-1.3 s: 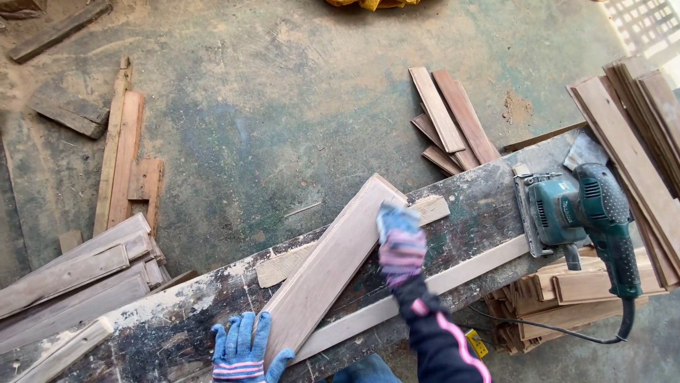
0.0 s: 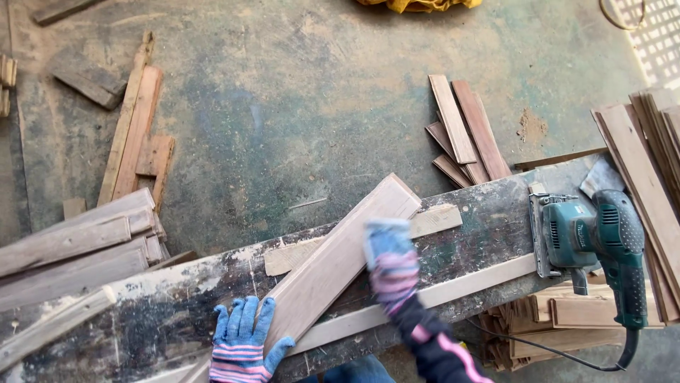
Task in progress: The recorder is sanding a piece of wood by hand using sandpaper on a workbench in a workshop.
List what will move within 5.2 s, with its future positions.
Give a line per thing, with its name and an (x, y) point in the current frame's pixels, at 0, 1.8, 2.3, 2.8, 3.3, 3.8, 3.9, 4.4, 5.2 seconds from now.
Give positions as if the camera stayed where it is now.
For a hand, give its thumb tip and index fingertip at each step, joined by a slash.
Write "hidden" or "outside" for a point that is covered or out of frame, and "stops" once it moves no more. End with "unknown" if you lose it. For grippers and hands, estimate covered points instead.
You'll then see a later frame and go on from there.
pale wooden plank: (308, 289) (308, 299) (306, 295) (300, 291) (301, 297) stops
folded pale blue sandpaper: (387, 239) (355, 260) (426, 180) (401, 191) (418, 208) (410, 200) (392, 180) (393, 176) (407, 220)
left hand: (290, 345)/(267, 301) (319, 279)/(291, 262) (346, 246)/(326, 227) (363, 241)/(331, 220) (364, 242)/(333, 222) (366, 243)/(334, 224) (365, 244)/(333, 224) (365, 244)/(333, 225) (286, 322)/(242, 305)
right hand: (401, 243)/(405, 243) (362, 275)/(351, 259) (434, 186)/(425, 176) (400, 195)/(395, 188) (410, 208)/(409, 200) (413, 206)/(405, 196) (401, 193)/(393, 184) (398, 189)/(395, 181) (409, 243)/(390, 233)

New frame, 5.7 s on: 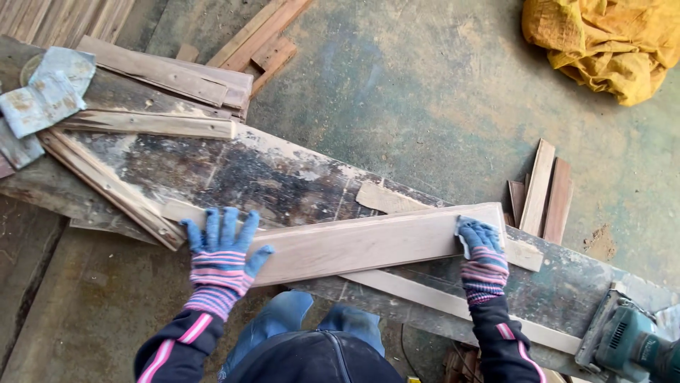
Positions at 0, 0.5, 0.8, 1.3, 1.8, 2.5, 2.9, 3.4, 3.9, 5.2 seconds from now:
pale wooden plank: (351, 246) (350, 248) (349, 245) (348, 248) (347, 244) (350, 247) (359, 246) (375, 245) (376, 241) (370, 246)
folded pale blue sandpaper: (475, 234) (424, 235) (333, 236) (370, 241) (404, 246) (305, 260) (434, 242) (463, 224) (372, 226) (398, 254)
left hand: (275, 251)/(257, 211) (267, 241)/(257, 210) (268, 240)/(258, 210) (269, 239)/(257, 208) (270, 238)/(258, 207) (268, 238)/(258, 208) (227, 250)/(229, 215) (303, 234)/(264, 211) (305, 230)/(267, 205) (301, 228)/(261, 205)
right hand: (456, 239)/(452, 224) (407, 246)/(401, 228) (327, 256)/(322, 231) (357, 253)/(359, 232) (392, 260)/(391, 241) (322, 281)/(305, 261) (443, 263)/(419, 250) (467, 241)/(446, 233) (387, 243)/(365, 235) (407, 271)/(385, 255)

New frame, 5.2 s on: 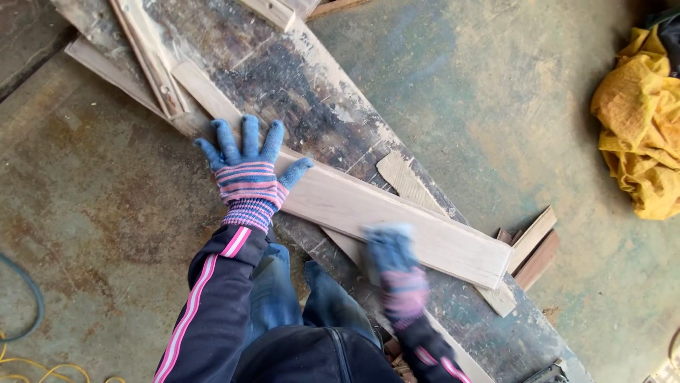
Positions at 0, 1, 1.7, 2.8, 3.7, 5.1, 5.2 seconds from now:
pale wooden plank: (370, 216) (376, 209) (376, 198) (370, 197) (365, 202) (368, 209) (369, 212)
folded pale blue sandpaper: (388, 240) (369, 238) (312, 200) (312, 199) (434, 252) (541, 305) (530, 302)
left hand: (309, 163)/(277, 120) (307, 166)/(274, 124) (301, 157)/(278, 122) (298, 154)/(280, 122) (301, 156)/(285, 122) (304, 160)/(290, 118) (309, 164)/(293, 116)
right hand: (388, 261)/(374, 236) (361, 246)/(361, 230) (307, 221)/(297, 209) (308, 228)/(309, 203) (416, 258)/(421, 249) (515, 315)/(510, 300) (513, 315)/(508, 301)

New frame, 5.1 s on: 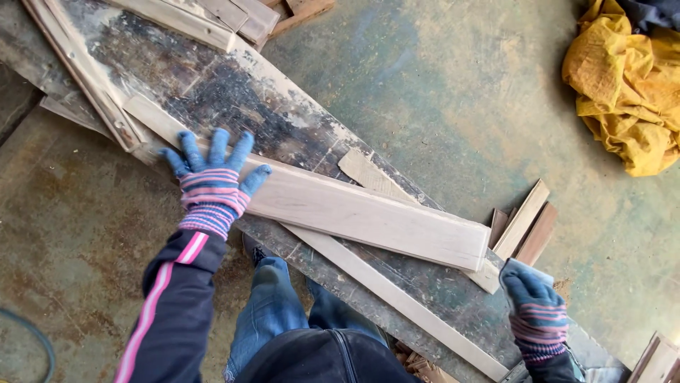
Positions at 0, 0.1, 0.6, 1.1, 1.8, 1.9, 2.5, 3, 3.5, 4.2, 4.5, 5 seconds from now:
pale wooden plank: (338, 210) (339, 213) (342, 212) (342, 211) (349, 222) (347, 225) (313, 209) (308, 212) (314, 210) stops
folded pale blue sandpaper: (526, 274) (516, 273) (354, 232) (396, 244) (480, 263) (472, 260) (426, 242) (393, 231) (366, 212) (428, 226) (276, 211) (319, 231)
left hand: (266, 174)/(246, 137) (272, 177)/(247, 134) (322, 187)/(314, 171) (323, 187)/(314, 169) (295, 195)/(288, 163) (276, 196)/(271, 160) (246, 197)/(250, 160) stops
right hand: (503, 288)/(496, 274) (501, 288)/(495, 275) (355, 262)/(350, 235) (390, 256)/(389, 244) (486, 287)/(476, 263) (456, 279)/(451, 255) (404, 245)/(408, 230) (370, 238)/(370, 223) (352, 224)/(352, 202) (408, 232)/(410, 212) (288, 232)/(285, 206) (321, 251)/(319, 225)

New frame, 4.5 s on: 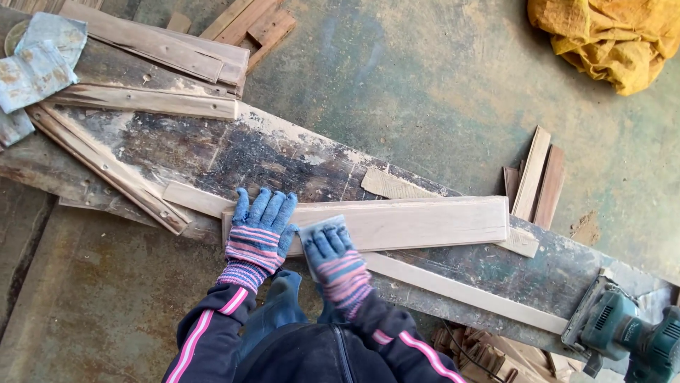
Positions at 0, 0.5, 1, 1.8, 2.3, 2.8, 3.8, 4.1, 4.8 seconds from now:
pale wooden plank: (365, 227) (363, 225) (364, 226) (368, 225) (367, 222) (367, 224) (359, 246) (359, 238) (360, 234)
folded pale blue sandpaper: (322, 235) (366, 243) (387, 229) (402, 216) (380, 233) (402, 241) (373, 219) (422, 217) (481, 229)
right hand: (338, 252)/(328, 229) (372, 260)/(366, 238) (385, 244)/(387, 220) (392, 234)/(386, 213) (408, 243)/(406, 223) (416, 254)/(409, 230) (373, 240)/(364, 217) (413, 237)/(400, 215) (461, 230)/(466, 221)

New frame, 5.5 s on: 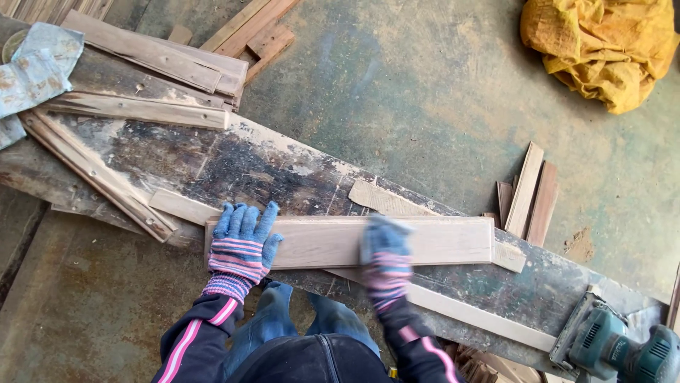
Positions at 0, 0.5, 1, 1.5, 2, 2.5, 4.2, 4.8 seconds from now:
pale wooden plank: (350, 242) (353, 241) (352, 241) (353, 242) (354, 241) (364, 242) (366, 234) (349, 235)
folded pale blue sandpaper: (386, 233) (414, 235) (424, 249) (438, 255) (456, 233) (521, 244) hidden (500, 245)
left hand: (280, 239)/(272, 204) (281, 237)/(274, 204) (281, 238)/(273, 205) (282, 239)/(274, 206) (282, 239)/(275, 206) (285, 240)/(276, 206) (375, 244)/(377, 250) (304, 225)/(286, 207)
right hand: (437, 232)/(444, 217) (433, 245)/(427, 243) (433, 258)/(429, 237) (424, 254)/(432, 242) (436, 239)/(440, 224) (516, 239)/(518, 238) (536, 312)/(543, 304) (510, 257)/(509, 240)

